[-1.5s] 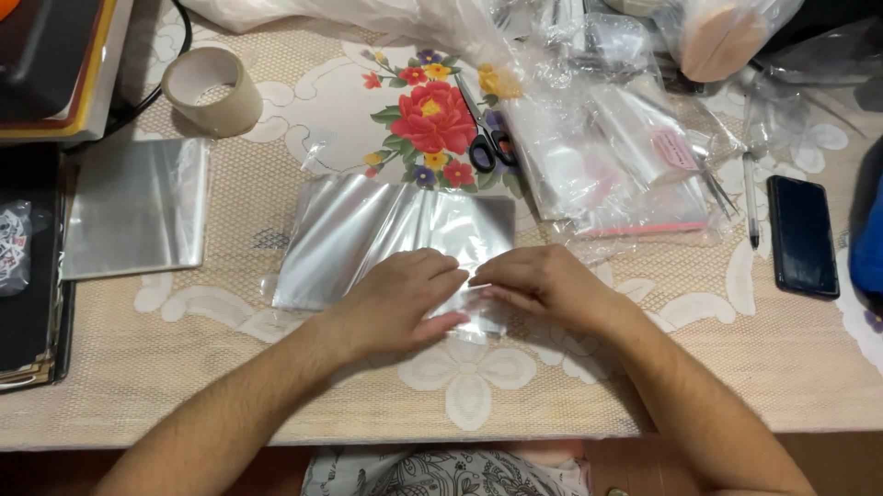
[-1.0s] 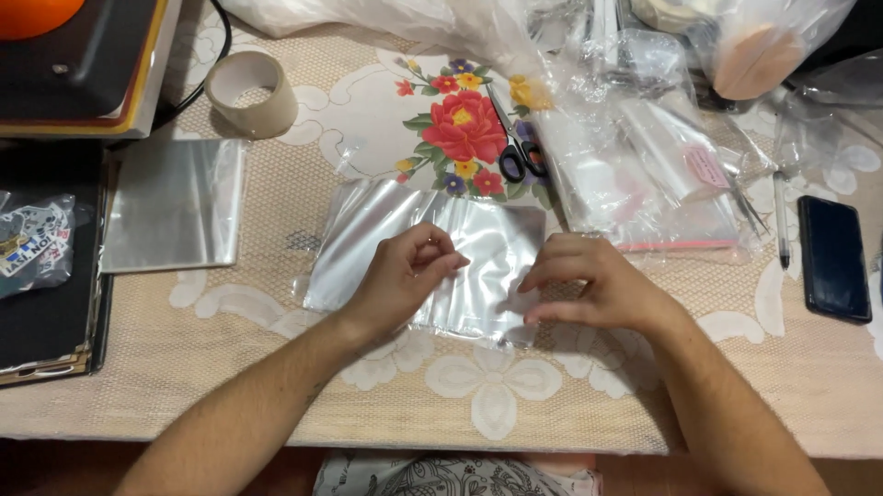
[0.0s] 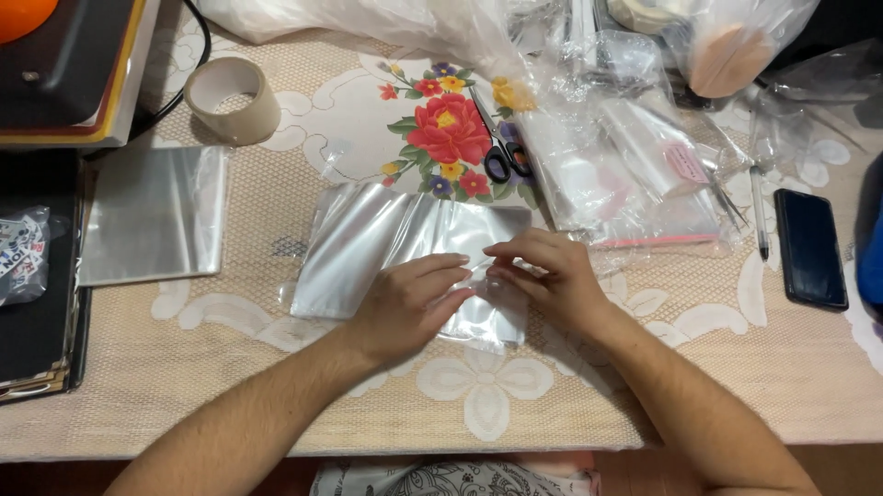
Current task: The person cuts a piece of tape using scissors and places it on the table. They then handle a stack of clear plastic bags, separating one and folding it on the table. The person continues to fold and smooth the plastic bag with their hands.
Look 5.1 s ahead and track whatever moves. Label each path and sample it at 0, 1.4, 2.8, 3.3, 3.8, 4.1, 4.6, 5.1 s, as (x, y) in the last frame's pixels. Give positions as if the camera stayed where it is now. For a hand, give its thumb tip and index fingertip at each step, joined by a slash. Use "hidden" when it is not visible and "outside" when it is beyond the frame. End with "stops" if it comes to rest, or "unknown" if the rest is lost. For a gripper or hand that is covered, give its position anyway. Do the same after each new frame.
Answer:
left hand: (470, 292)/(473, 278) (443, 265)/(475, 248) (430, 259)/(443, 212) (476, 307)/(474, 274) (455, 269)/(452, 275) (440, 267)/(460, 209) (468, 283)/(472, 270) (461, 282)/(464, 281)
right hand: (491, 271)/(484, 254) (510, 326)/(502, 289) (517, 319)/(502, 282) (497, 260)/(491, 261) (524, 252)/(527, 230) (514, 326)/(502, 285) (509, 318)/(497, 287) (508, 257)/(501, 246)

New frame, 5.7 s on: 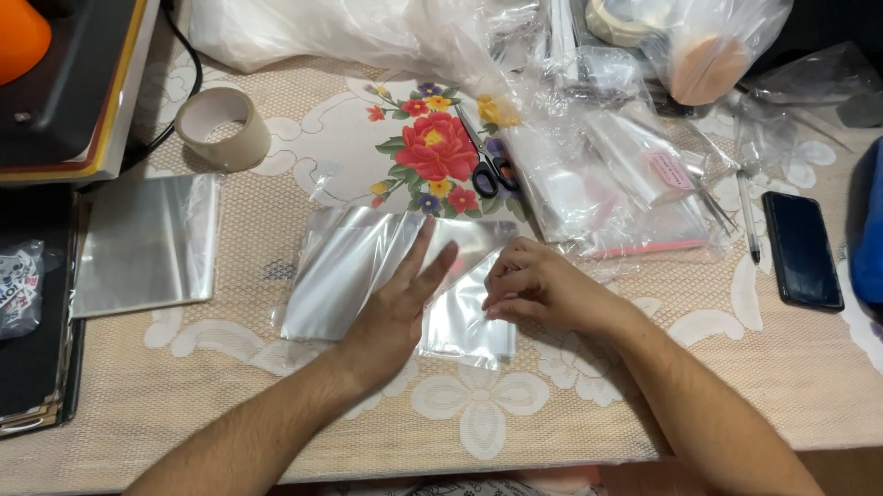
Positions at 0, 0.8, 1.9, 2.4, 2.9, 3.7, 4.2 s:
left hand: (420, 296)/(459, 244) (433, 293)/(440, 251) (472, 335)/(458, 303) (453, 303)/(445, 306) (433, 291)/(455, 236) (452, 311)/(451, 310) (431, 292)/(465, 244)
right hand: (482, 318)/(489, 313) (507, 332)/(499, 301) (473, 305)/(473, 303) (503, 300)/(507, 281) (483, 338)/(477, 324) (496, 291)/(504, 266) (485, 336)/(483, 323)

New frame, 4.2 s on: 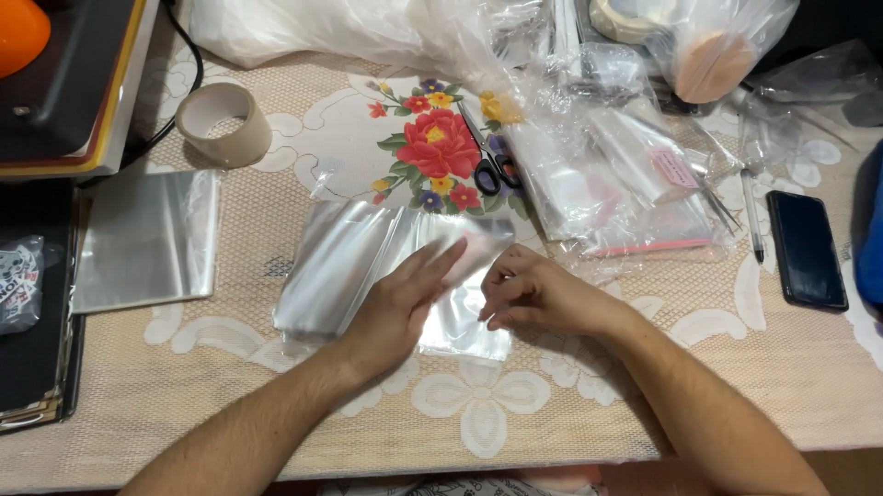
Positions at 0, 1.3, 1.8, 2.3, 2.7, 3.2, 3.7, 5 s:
left hand: (433, 288)/(467, 240) (449, 303)/(467, 287) (455, 303)/(448, 308) (433, 291)/(467, 274) (462, 321)/(458, 304) (456, 299)/(451, 301) (446, 277)/(441, 282) (456, 301)/(456, 299)
right hand: (486, 333)/(485, 319) (484, 345)/(473, 313) (494, 279)/(492, 263) (489, 334)/(482, 323) (483, 286)/(483, 285) (484, 281)/(487, 278) (491, 291)/(494, 287) (484, 266)/(478, 274)

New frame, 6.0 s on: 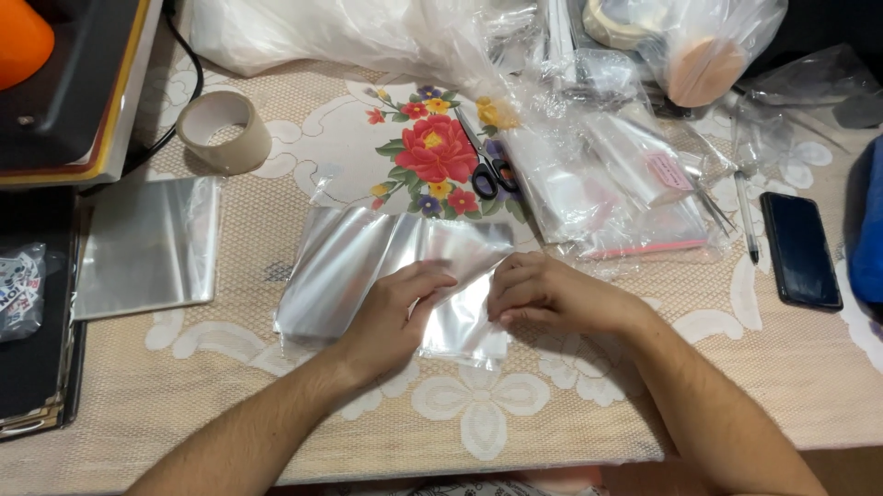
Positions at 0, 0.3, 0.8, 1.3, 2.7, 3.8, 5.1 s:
left hand: (438, 290)/(459, 284) (454, 301)/(453, 302) (443, 289)/(450, 294) (422, 273)/(434, 223) (450, 297)/(453, 302) (436, 292)/(458, 272) (452, 298)/(460, 299)
right hand: (491, 326)/(487, 324) (477, 294)/(481, 285) (482, 286)/(479, 262) (487, 355)/(476, 338) (474, 287)/(471, 249) (475, 290)/(473, 282) (476, 277)/(480, 272)

